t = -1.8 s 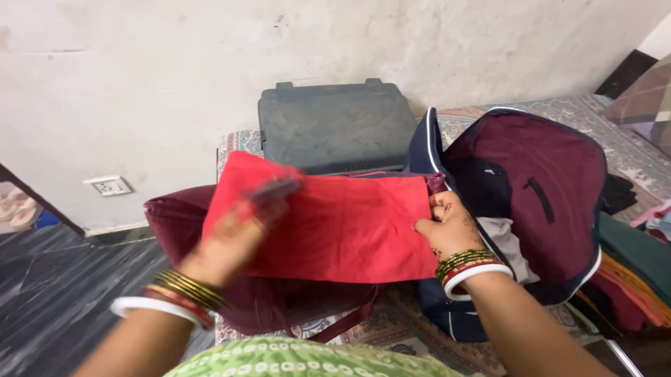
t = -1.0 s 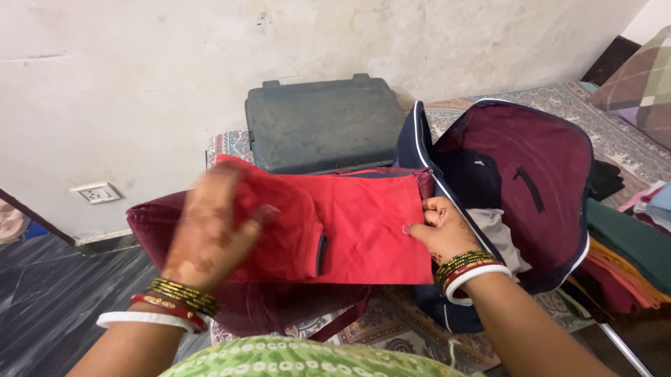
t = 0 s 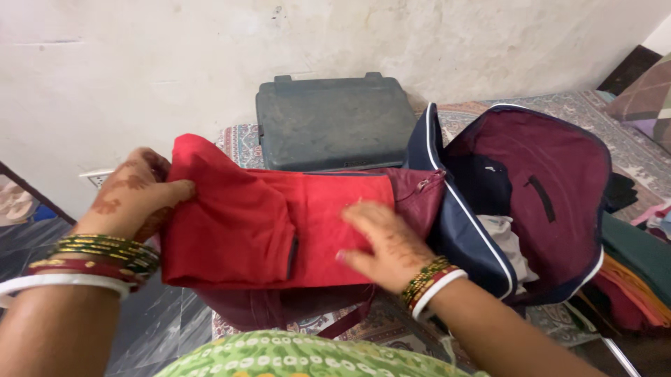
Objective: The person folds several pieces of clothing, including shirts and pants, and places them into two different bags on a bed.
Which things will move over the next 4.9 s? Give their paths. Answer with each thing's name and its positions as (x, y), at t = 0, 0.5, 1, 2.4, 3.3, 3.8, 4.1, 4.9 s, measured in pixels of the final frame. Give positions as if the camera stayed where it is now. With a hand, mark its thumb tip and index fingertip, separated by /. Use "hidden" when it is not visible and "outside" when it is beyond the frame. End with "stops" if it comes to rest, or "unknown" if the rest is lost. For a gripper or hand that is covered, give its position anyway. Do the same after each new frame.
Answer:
red garment: (275, 225) (334, 212) (350, 234) (528, 209) (662, 214) (655, 241) (648, 242) (642, 254)
white garment: (504, 246) (504, 246) (504, 246) (504, 246) (504, 246) (504, 246) (504, 246) (456, 249)
left hand: (192, 186)/(170, 173) (341, 238)/(318, 178) (323, 246)/(312, 179) (442, 156)/(449, 157) (481, 181)/(487, 186) (463, 182)/(464, 188) (468, 220)/(441, 203) (417, 251)/(410, 237)
right hand: (342, 257)/(344, 215) (351, 200)/(334, 201) (379, 228)/(394, 228) (624, 183)/(556, 175) outside (629, 248)/(628, 232) (601, 261)/(615, 243) (558, 226)/(553, 203)

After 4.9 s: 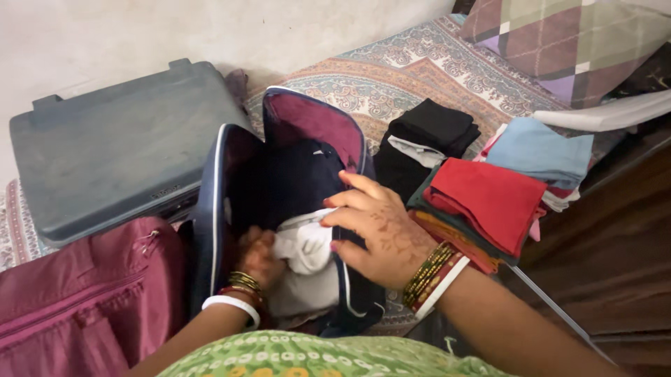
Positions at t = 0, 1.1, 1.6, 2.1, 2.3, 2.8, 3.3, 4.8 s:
white garment: (304, 257) (249, 311) outside outside outside outside outside outside
left hand: (280, 260)/(272, 245) (280, 272)/(281, 241) (101, 148)/(99, 120) outside outside outside (35, 368)/(15, 326) outside
right hand: (337, 246)/(324, 221) (303, 316)/(311, 244) (188, 254)/(218, 240) outside outside (131, 293)/(139, 258) (105, 339)/(123, 297) (101, 365)/(94, 332)

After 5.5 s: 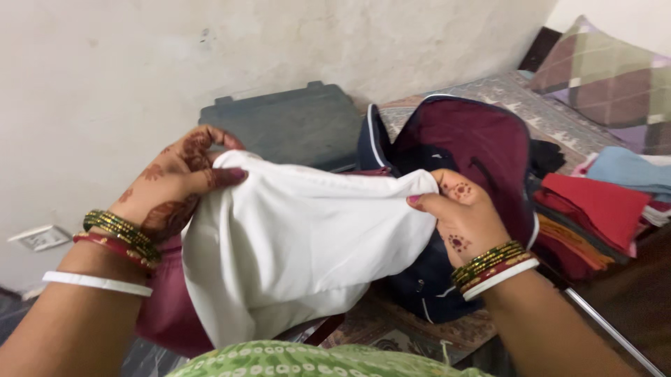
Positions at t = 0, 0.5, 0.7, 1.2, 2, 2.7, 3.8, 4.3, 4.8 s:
white garment: (294, 236) (375, 201) (373, 182) (397, 181) (431, 201) (436, 107) (368, 216) (368, 219) (376, 225)
left hand: (240, 177)/(238, 157) (314, 144)/(324, 87) (314, 115)/(332, 60) (377, 113)/(382, 97) (387, 153)/(399, 123) (272, 69)/(267, 64) (411, 224)/(400, 215) (409, 228)/(402, 219) (431, 239)/(431, 223)
right hand: (415, 201)/(416, 189) (546, 144)/(553, 111) (537, 166)/(539, 120) (600, 176)/(625, 165) outside (659, 110)/(654, 113) (491, 297)/(489, 286) (486, 298)/(493, 297) (494, 307)/(504, 321)

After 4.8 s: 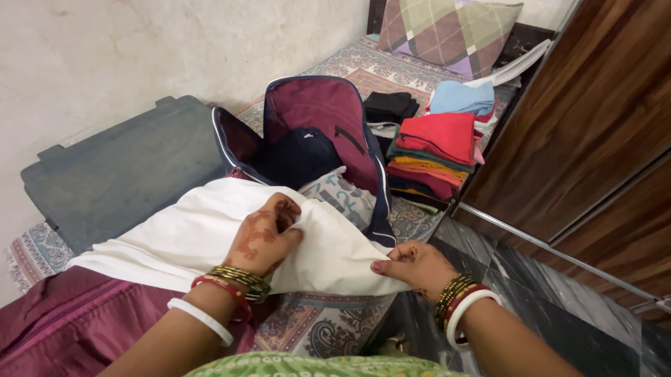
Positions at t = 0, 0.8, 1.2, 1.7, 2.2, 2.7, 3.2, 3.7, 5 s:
white garment: (241, 239) (247, 234) (253, 233) (249, 235) (229, 236) (206, 237) (224, 235) (212, 237) (228, 244)
left hand: (296, 231)/(294, 216) (332, 253)/(353, 247) (335, 252)/(361, 228) (334, 236)/(337, 227) (307, 240)/(306, 219) (320, 266)/(317, 244) (216, 255)/(223, 252) (196, 248)/(206, 250) (197, 182)/(188, 170)
right hand: (375, 267)/(389, 274) (399, 274)/(388, 269) (398, 257)/(387, 229) (385, 211)/(370, 177) (328, 189)/(317, 152) (285, 198)/(275, 168) (311, 203)/(323, 177) (278, 240)/(289, 241) (263, 250)/(273, 249)

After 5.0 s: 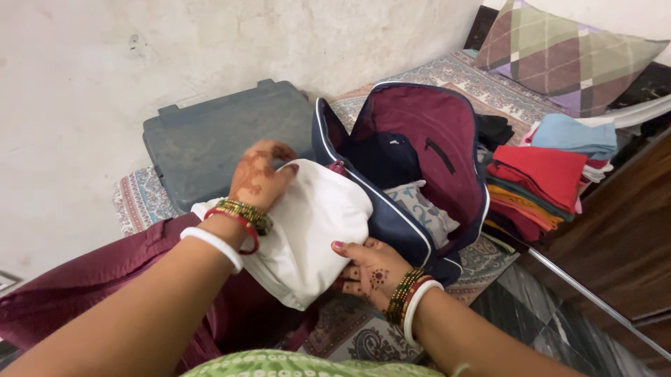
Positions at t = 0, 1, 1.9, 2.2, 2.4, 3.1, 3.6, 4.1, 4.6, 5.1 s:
white garment: (304, 230) (298, 251) (293, 246) (290, 242) (290, 242) (271, 243) (269, 240) (275, 239) (289, 245) (320, 252)
left hand: (289, 165)/(282, 153) (270, 203)/(282, 180) (205, 206)/(212, 176) (273, 296)/(309, 262) (267, 305)/(294, 273) (212, 207)/(217, 213) (210, 218)/(196, 205) (235, 234)/(214, 222) (326, 329)/(346, 307) (347, 256)/(336, 228)
right hand: (337, 245)/(343, 245) (347, 234)/(328, 228) (348, 234)/(332, 227) (355, 225)/(339, 218) (358, 228)/(342, 224) (311, 212)/(304, 195) (331, 238)/(333, 211) (339, 228)/(348, 220) (348, 228)/(337, 231) (413, 285)/(402, 260)

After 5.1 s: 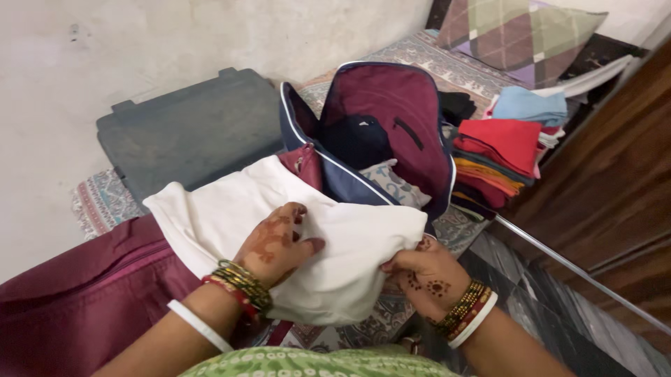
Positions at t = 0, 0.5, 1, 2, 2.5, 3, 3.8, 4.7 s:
white garment: (294, 239) (300, 238) (294, 236) (324, 228) (302, 212) (337, 211) (350, 213) (356, 223)
left hand: (321, 240)/(308, 214) (331, 251)/(318, 236) (343, 266)/(332, 218) (383, 134)/(380, 126) (404, 210)/(393, 188) (389, 145)/(404, 125) (398, 135)/(405, 126) (375, 202)/(380, 181)
right hand: (387, 261)/(375, 238) (408, 269)/(401, 247) (408, 263)/(396, 247) (374, 195)/(387, 177) (433, 167)/(440, 166) (434, 170)/(436, 165) (429, 142)/(437, 132) (461, 108)/(468, 112)

